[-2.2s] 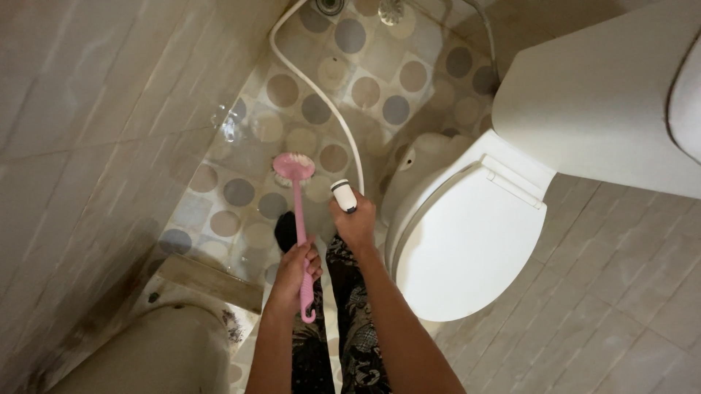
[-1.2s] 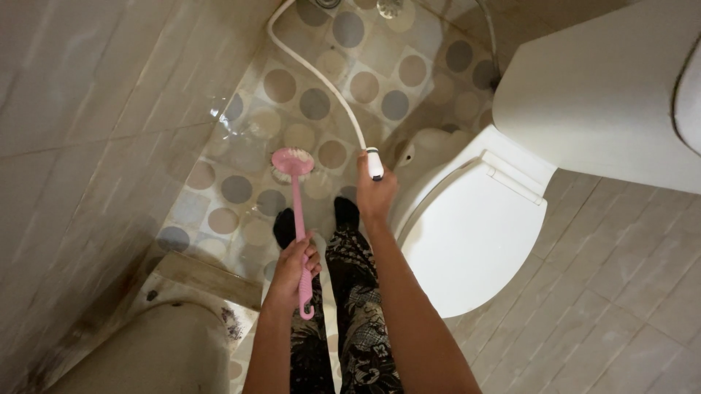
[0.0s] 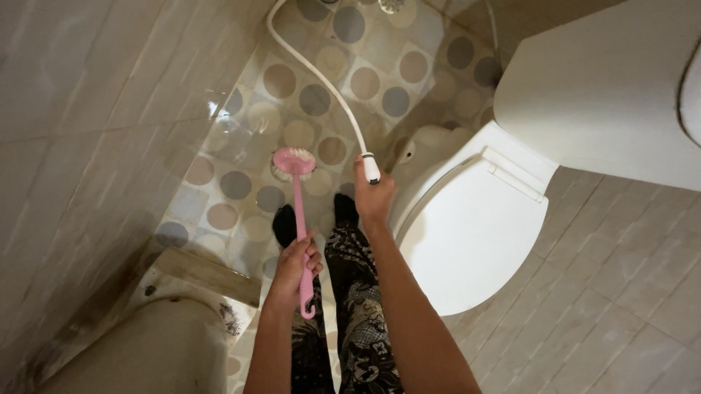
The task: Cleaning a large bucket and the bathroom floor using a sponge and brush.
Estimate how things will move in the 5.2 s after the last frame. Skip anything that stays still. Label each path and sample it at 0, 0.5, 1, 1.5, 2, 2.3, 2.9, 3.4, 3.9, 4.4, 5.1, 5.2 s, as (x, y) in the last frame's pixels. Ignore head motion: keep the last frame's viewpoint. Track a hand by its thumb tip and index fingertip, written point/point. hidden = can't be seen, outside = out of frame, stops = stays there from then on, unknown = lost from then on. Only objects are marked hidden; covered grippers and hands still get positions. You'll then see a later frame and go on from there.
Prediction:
pink long-handled scrub brush: (300, 213) (303, 214) (303, 216) (301, 218) (299, 220) (298, 222) (300, 224) (302, 226) (300, 228) (301, 225) stops
white bidet sprayer with hose: (371, 170) (364, 175) (364, 176) (375, 170) (383, 167) (391, 170) (394, 172) (395, 172) (395, 168) (392, 165) (395, 160) (396, 160)
right hand: (360, 159)/(358, 177) (351, 165)/(354, 178) (351, 166)/(357, 179) (364, 161)/(361, 177) (371, 155)/(365, 173) (380, 158)/(377, 176) (384, 158)/(378, 182) (384, 157)/(376, 179) (383, 155)/(377, 175) (381, 151)/(374, 175) (384, 146)/(380, 172) (385, 145)/(377, 168)

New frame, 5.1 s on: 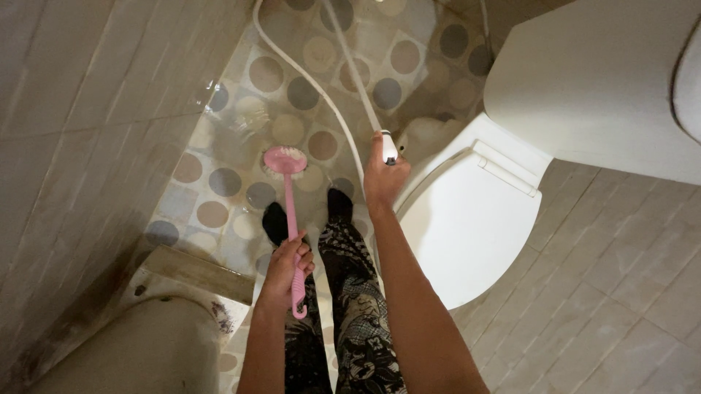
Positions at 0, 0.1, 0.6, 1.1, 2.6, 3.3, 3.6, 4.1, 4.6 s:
white bidet sprayer with hose: (389, 149) (390, 149) (391, 147) (392, 145) (392, 138) (396, 138) (397, 134) stops
right hand: (377, 134)/(373, 161) (379, 133)/(370, 157) (379, 133)/(371, 156) (380, 130)/(372, 151) (380, 123)/(380, 147) (384, 123)/(378, 147) (385, 120)/(387, 143) (385, 117)/(379, 144) (387, 116)/(379, 140)

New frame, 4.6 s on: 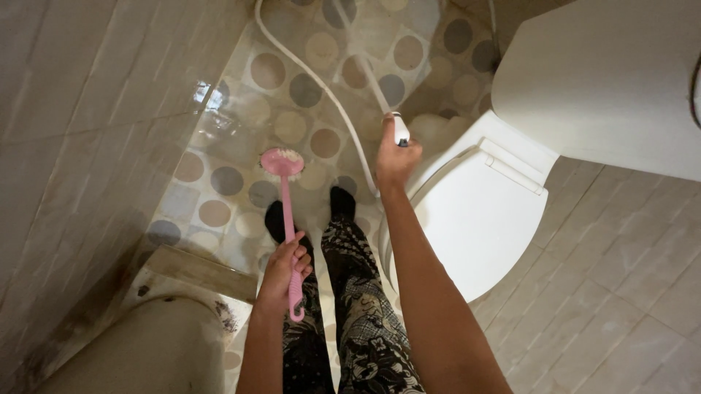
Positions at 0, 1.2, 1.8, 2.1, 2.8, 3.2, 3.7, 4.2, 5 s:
pink long-handled scrub brush: (287, 212) (286, 206) (282, 191) (269, 180) (259, 177) (253, 175) (254, 275) outside (282, 282)
white bidet sprayer with hose: (401, 130) (398, 132) (416, 102) outside hidden hidden hidden hidden hidden
left hand: (296, 241)/(304, 234) (293, 236)/(302, 230) (291, 218)/(300, 211) (282, 205)/(290, 199) (275, 196)/(285, 185) (271, 194)/(278, 196) (292, 274)/(310, 273) outside/(250, 379) (242, 367)/(253, 354)
right hand: (390, 116)/(382, 140) (385, 116)/(383, 145) (411, 110)/(413, 92) outside unknown

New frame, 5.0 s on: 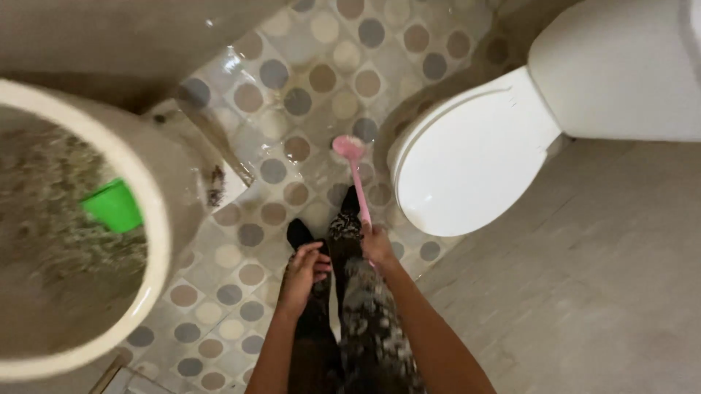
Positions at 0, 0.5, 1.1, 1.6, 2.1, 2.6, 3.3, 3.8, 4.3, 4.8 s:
pink long-handled scrub brush: (359, 188) (364, 148) (352, 87) (367, 141) (359, 150) (355, 103) (329, 92) (319, 90) (325, 84) (332, 92)
left hand: (314, 252)/(321, 247) (332, 233)/(336, 230) (302, 231)/(305, 229) (312, 231)/(315, 229) (314, 234)/(318, 233) (301, 234)/(304, 231) (302, 221)/(305, 217) (303, 223)/(306, 220) (302, 224)/(305, 221) (294, 233)/(296, 228)
right hand: (364, 220)/(360, 234) (359, 185)/(354, 194) (354, 105)/(353, 124) (363, 197)/(360, 196) (358, 192)/(358, 205) (361, 141)/(367, 153) (332, 123)/(343, 126) (324, 112)/(328, 128) (331, 103)/(336, 117) (341, 115)/(343, 129)

